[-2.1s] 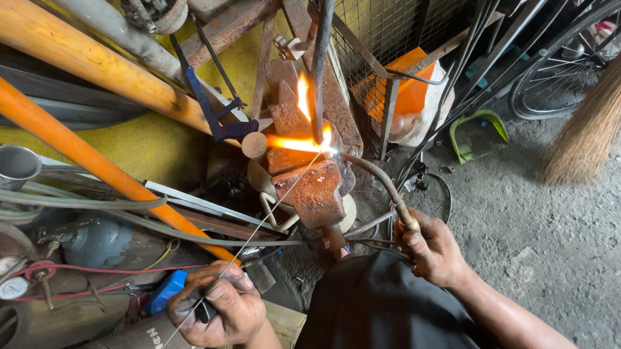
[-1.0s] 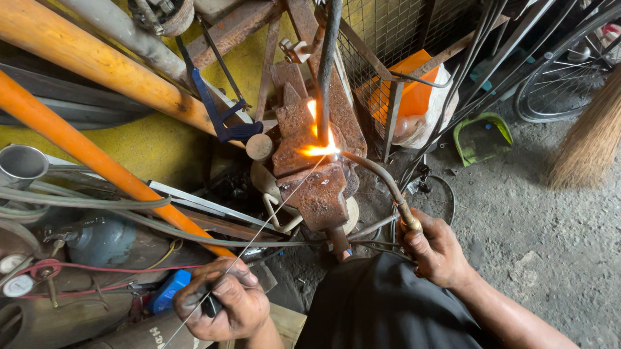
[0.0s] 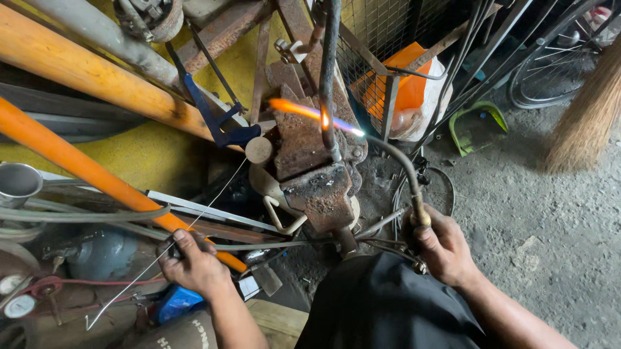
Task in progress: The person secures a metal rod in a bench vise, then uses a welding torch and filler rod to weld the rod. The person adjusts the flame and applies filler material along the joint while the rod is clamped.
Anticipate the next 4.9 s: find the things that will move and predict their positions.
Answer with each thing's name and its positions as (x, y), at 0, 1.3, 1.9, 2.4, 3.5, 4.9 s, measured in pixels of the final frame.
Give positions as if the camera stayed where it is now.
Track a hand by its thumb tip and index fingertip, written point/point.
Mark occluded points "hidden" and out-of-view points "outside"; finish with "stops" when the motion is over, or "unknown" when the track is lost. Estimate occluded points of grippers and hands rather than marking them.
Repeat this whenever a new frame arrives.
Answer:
gas welding torch: (418, 206) (384, 244) (376, 246) (376, 247) (371, 248) (468, 297)
thin metal filler rod: (175, 242) (171, 201) (173, 195) (181, 195) (179, 187) (147, 188)
left hand: (179, 231)/(179, 234) (181, 196)/(181, 195) (159, 200)/(165, 194) (176, 197)/(175, 191) (156, 196)/(164, 191) (169, 173)/(174, 180)
right hand: (421, 232)/(409, 228) (368, 268)/(371, 259) (362, 269)/(364, 257) (358, 267)/(360, 255) (354, 270)/(356, 258) (455, 318)/(436, 299)

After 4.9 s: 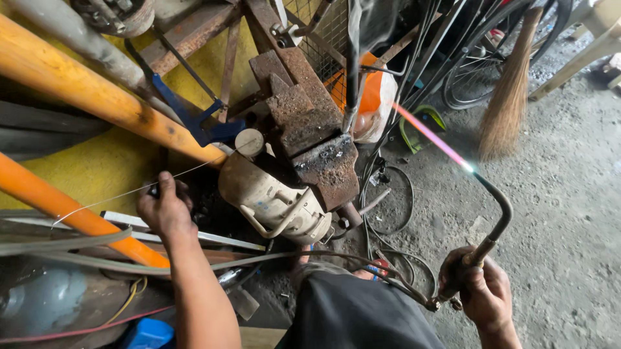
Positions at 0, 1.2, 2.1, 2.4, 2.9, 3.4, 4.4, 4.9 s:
gas welding torch: (482, 248) (381, 241) (365, 237) (361, 233) (363, 234) (355, 232) (354, 231) (344, 230)
thin metal filler rod: (141, 188) (204, 71) (209, 69) (207, 69) (207, 70) (205, 73) stops
left hand: (165, 170)/(170, 178) (202, 67)/(210, 79) (197, 60)/(206, 74) (206, 64)/(213, 76) (198, 62)/(206, 74) (199, 67)/(207, 77) (204, 71)/(209, 79) (198, 69)/(204, 76)
right hand: (477, 267)/(452, 259) (357, 248)/(365, 243) (341, 244)/(350, 240) (337, 239)/(345, 238) (337, 240)/(346, 236) (334, 238)/(341, 234) (330, 238)/(339, 235) (324, 237)/(330, 238)

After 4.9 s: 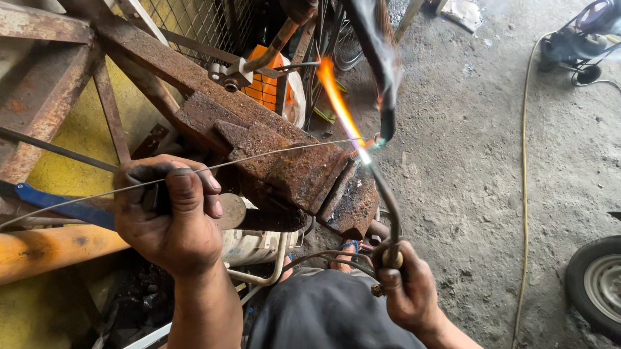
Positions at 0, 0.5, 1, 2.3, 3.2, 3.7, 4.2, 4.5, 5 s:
gas welding torch: (394, 247) (401, 249) (404, 247) (410, 245) (427, 176) (412, 144) (394, 122) (388, 132) (387, 117)
thin metal filler rod: (186, 173) (189, 179) (194, 180) (145, 295) outside (393, 298) (439, 289) (470, 266) (492, 230)
left hand: (183, 172)/(182, 173) (203, 174)/(197, 178) (206, 175)/(198, 179) (158, 276)/(161, 282) outside outside (503, 326)/(490, 340) (548, 295)/(533, 319) (549, 245)/(537, 265)
right hand: (384, 266)/(381, 260) (388, 269)/(387, 263) (390, 267)/(384, 253) (417, 268)/(397, 250) (449, 187)/(419, 179) (434, 146)/(403, 152) (418, 120)/(390, 129) (410, 126)/(385, 133) (410, 114)/(386, 123)

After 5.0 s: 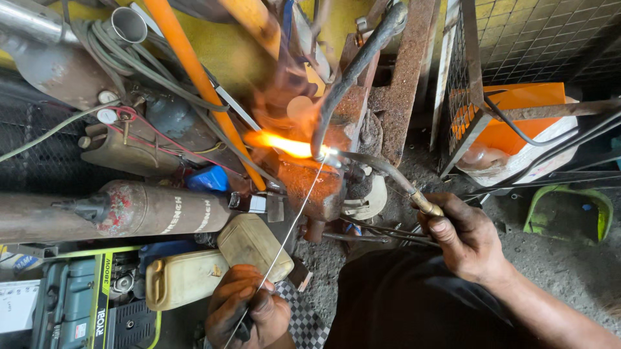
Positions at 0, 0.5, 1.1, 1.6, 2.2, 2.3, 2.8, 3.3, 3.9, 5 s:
gas welding torch: (420, 200) (419, 203) (408, 206) (411, 205) (409, 208) (413, 201) (411, 206) (409, 205) (408, 213) (492, 223)
thin metal filler rod: (275, 260) (271, 267) (281, 268) (284, 268) (284, 266) (286, 267) (288, 262) (284, 265) (271, 268) (220, 109)
left hand: (260, 302)/(245, 290) (247, 321)/(231, 326) (267, 326)/(251, 321) (273, 331)/(261, 322) (274, 322)/(259, 322) (275, 326)/(260, 321) (278, 313)/(268, 304) (276, 317)/(266, 310) (258, 329)/(247, 321) (232, 104)/(231, 108)
right hand: (429, 221)/(419, 205) (433, 223)/(420, 207) (422, 224)/(410, 207) (425, 224)/(412, 207) (422, 226)/(411, 210) (424, 221)/(413, 207) (422, 225)/(413, 208) (424, 224)/(412, 209) (420, 232)/(410, 213) (481, 239)/(469, 229)

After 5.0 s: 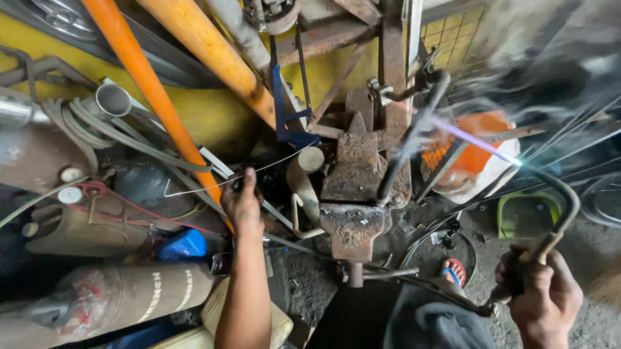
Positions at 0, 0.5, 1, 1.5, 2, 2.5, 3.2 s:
gas welding torch: (543, 247) (547, 268) (569, 255) (581, 262) (570, 269) (518, 283) (493, 281)
thin metal filler rod: (238, 177) (238, 178) (245, 188) (249, 191) (256, 205) (245, 255) (346, 346)
left hand: (251, 170)/(248, 174) (255, 171)/(254, 175) (253, 180)/(253, 186) (257, 186)/(256, 190) (265, 197)/(265, 199) (256, 243)/(257, 246) (358, 343)/(342, 336)
right hand: (542, 266)/(519, 256) (546, 288)/(524, 280) (565, 275)/(541, 269) (576, 284)/(550, 274) (572, 287)/(547, 272) (527, 303)/(504, 283) (505, 308)/(485, 283)

